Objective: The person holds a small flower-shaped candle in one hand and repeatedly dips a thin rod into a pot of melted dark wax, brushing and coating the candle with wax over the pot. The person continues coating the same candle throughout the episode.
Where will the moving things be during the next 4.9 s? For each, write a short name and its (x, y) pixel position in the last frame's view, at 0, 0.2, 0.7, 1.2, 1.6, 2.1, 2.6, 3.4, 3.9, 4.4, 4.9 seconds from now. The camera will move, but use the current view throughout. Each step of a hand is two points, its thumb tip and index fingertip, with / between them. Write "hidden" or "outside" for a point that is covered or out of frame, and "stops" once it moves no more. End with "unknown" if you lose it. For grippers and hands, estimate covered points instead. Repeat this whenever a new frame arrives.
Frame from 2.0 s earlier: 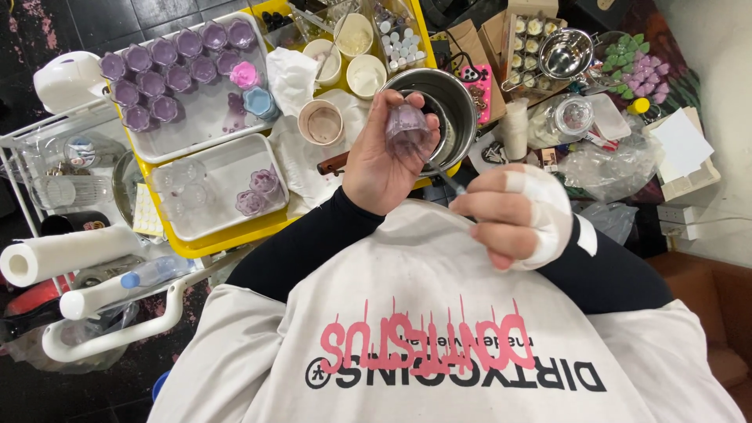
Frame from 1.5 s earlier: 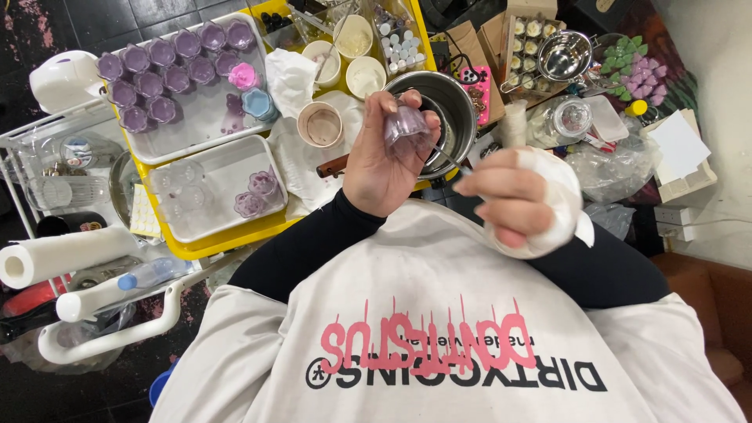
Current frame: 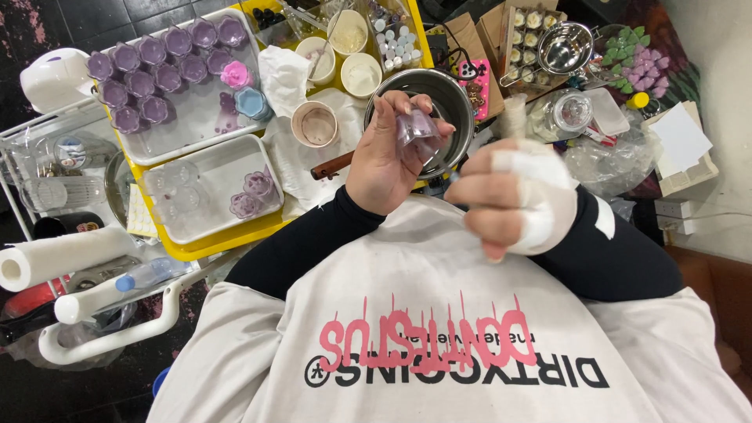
clear flower-shaped candle mold with purple wax: (416, 132) (414, 136) (416, 134) (409, 132) (409, 131) (403, 129) (404, 129) (411, 117) (393, 105) (399, 123) (398, 126)
thin metal spatula rod with pale handle: (450, 175) (446, 197) (449, 198) (449, 184) (456, 166) (456, 166) (449, 167) (444, 176) (471, 169) (464, 174) (433, 195)
left hand: (373, 103)/(406, 113) (372, 103)/(403, 114) (379, 103)/(407, 115) (365, 100)/(397, 110) (362, 102)/(397, 114) (356, 104)/(391, 116) (358, 104)/(392, 114) (387, 92)/(404, 100) (345, 68)/(386, 79) (379, 97)/(399, 77) (382, 101)/(392, 84)
right hand: (476, 261)/(473, 214) (467, 293)/(473, 247) (469, 290)/(479, 249) (478, 263)/(473, 225) (504, 237)/(494, 202) (520, 235)/(501, 200) (492, 241)/(486, 202) (471, 267)/(473, 225) (497, 234)/(495, 207) (536, 265)/(512, 222) (457, 287)/(458, 242)

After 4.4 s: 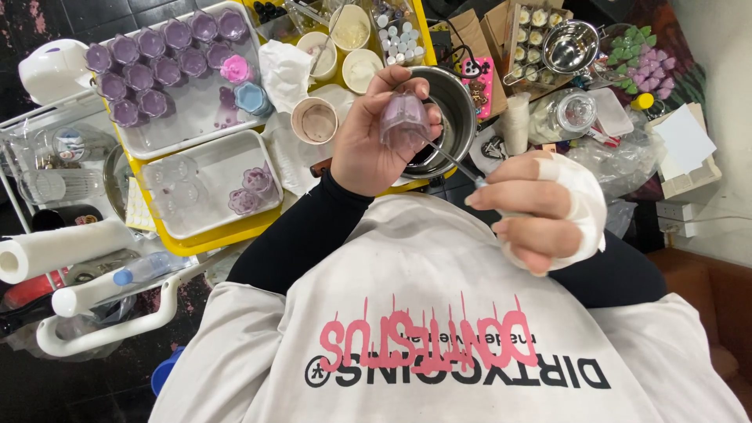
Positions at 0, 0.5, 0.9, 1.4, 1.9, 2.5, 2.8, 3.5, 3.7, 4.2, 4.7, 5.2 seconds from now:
thin metal spatula rod with pale handle: (470, 175) (438, 195) (460, 173) (455, 181) (448, 169) (448, 187) (458, 166) (472, 186) (465, 171) (457, 191) (468, 189) (471, 168)
left hand: (385, 94)/(405, 74) (387, 99)/(398, 81) (387, 89)/(404, 69) (392, 90)/(410, 72) (397, 97)/(407, 78) (384, 100)/(395, 80) (392, 102)/(403, 85) stops
right hand: (541, 269)/(518, 224) (460, 288)/(463, 244) (492, 274)/(489, 227) (489, 281)/(480, 232) (472, 259)/(469, 219) (496, 270)/(479, 230) (501, 236)/(492, 199) (522, 258)/(508, 222) (525, 236)/(505, 205) (500, 255)/(494, 231) (519, 256)/(502, 223) (538, 235)/(517, 205)

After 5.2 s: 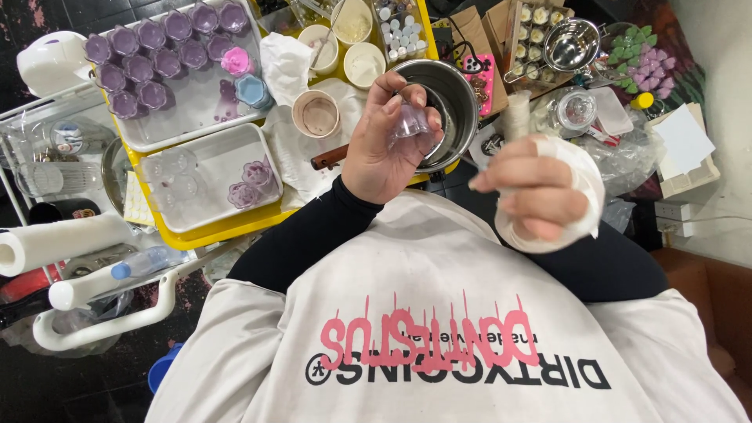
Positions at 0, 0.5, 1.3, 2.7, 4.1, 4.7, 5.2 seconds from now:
thin metal spatula rod with pale handle: (475, 166) (458, 178) (455, 181) (484, 185) (458, 163) (454, 173) (463, 174)
left hand: (392, 102)/(402, 85) (395, 102)/(402, 85) (403, 98)/(407, 88) (381, 92)/(403, 86) (388, 99)/(408, 100) (385, 103)/(402, 103) (385, 104)/(402, 101)
right hand: (541, 233)/(520, 203) (497, 239)/(493, 211) (496, 285)/(487, 234) (541, 275)/(517, 231) (496, 249)/(486, 211) (471, 223)/(474, 204) (507, 219)/(494, 202)

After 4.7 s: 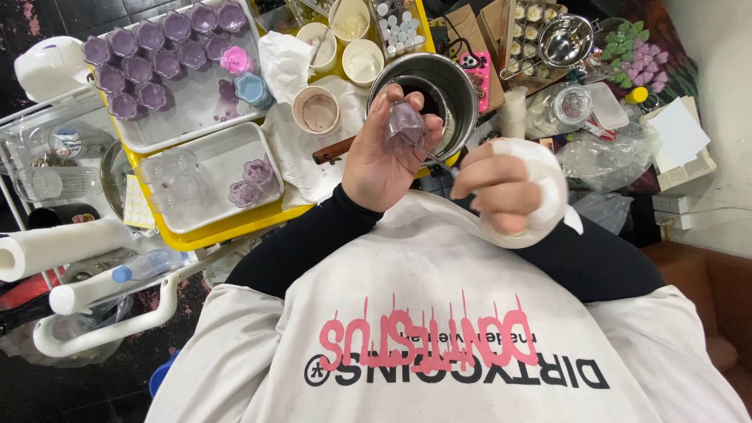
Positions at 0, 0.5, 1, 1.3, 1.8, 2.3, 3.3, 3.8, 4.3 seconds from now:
thin metal spatula rod with pale handle: (450, 170) (460, 171) (463, 175) (448, 171) (468, 167) (456, 186) (446, 185) (453, 188) (459, 167)
left hand: (380, 102)/(397, 102) (381, 103)/(398, 100) (375, 96)/(395, 94) (377, 98)/(396, 94) (380, 98)/(400, 94) (384, 98)/(405, 97) (385, 99)/(411, 92) (388, 98)/(413, 94) (371, 93)/(394, 87)
right hand: (468, 221)/(471, 201) (504, 216)/(491, 199) (497, 219)/(497, 202) (481, 235)/(479, 206) (519, 231)/(514, 205) (488, 291)/(486, 239) (464, 295)/(472, 244) (480, 297)/(482, 247) (472, 215)/(489, 212)

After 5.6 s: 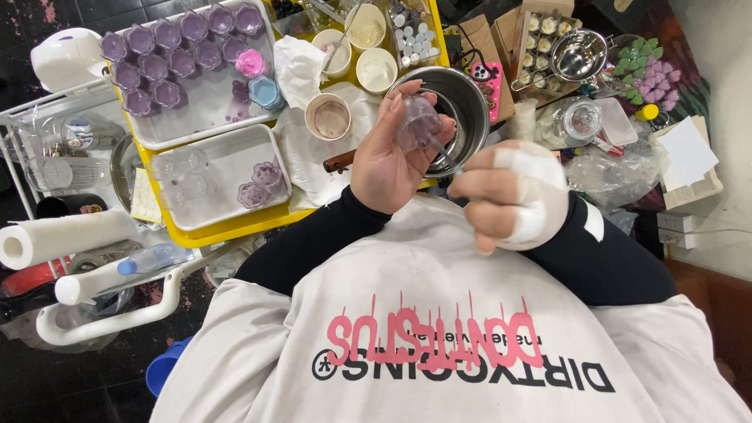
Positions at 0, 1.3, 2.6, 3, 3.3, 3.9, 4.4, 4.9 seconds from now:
clear flower-shaped candle mold with purple wax: (418, 122) (421, 123) (418, 109) (373, 120) (361, 145) stops
thin metal spatula rod with pale handle: (454, 168) (459, 164) (504, 175) (475, 143) (460, 135) (471, 130) (487, 132) (493, 129)
left hand: (391, 103)/(415, 85) (393, 91)/(426, 85) (381, 83)/(412, 60) (334, 99)/(358, 65) (327, 125)/(348, 97) (332, 129)/(353, 103) stops
right hand: (465, 247)/(477, 207) (470, 213)/(486, 202) (568, 240)/(546, 212) (521, 153)/(506, 156) (477, 142)/(477, 150) (500, 134)/(494, 145) (556, 119)/(529, 143) (569, 115)/(542, 140)

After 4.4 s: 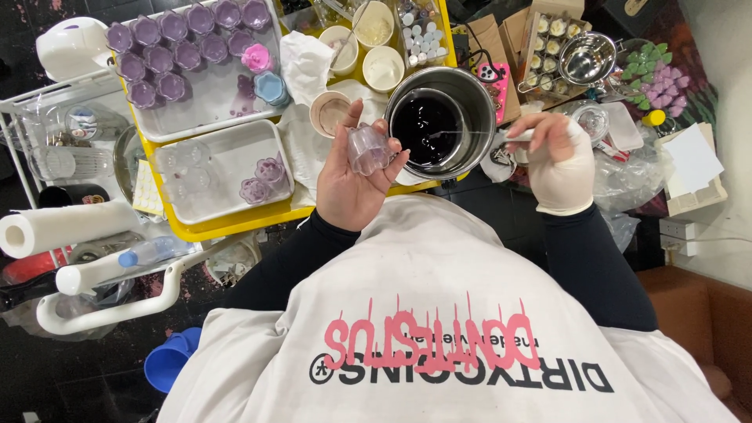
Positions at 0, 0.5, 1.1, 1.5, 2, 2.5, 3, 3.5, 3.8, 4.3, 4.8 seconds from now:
clear flower-shaped candle mold with purple wax: (368, 149) (363, 149) (369, 148) (371, 149) (362, 153) (358, 153) (361, 150) (366, 147) (382, 126) (420, 123) (431, 120)
thin metal spatula rod with pale handle: (491, 135) (498, 132) (499, 142) (480, 138) (480, 142) (498, 132) (505, 130) (523, 117) (559, 118) (473, 170) (474, 170)
left hand: (337, 127)/(360, 103) (334, 127)/(355, 104) (339, 127)/(361, 103) (341, 128)/(363, 103) (333, 130)/(353, 108) (328, 130)/(350, 104) (333, 128)/(355, 102) (337, 128)/(355, 101) (346, 104)/(371, 92) (384, 94)/(420, 76) (389, 90)/(431, 76)
right hand: (561, 124)/(533, 147) (574, 120)/(546, 145) (568, 127)/(542, 153) (527, 126)/(510, 150) (526, 130)/(510, 155) (580, 117)/(550, 142) (543, 113)/(546, 108) (542, 99)/(542, 87) (614, 102)/(618, 105) (487, 223)/(493, 199) (479, 253)/(490, 217)

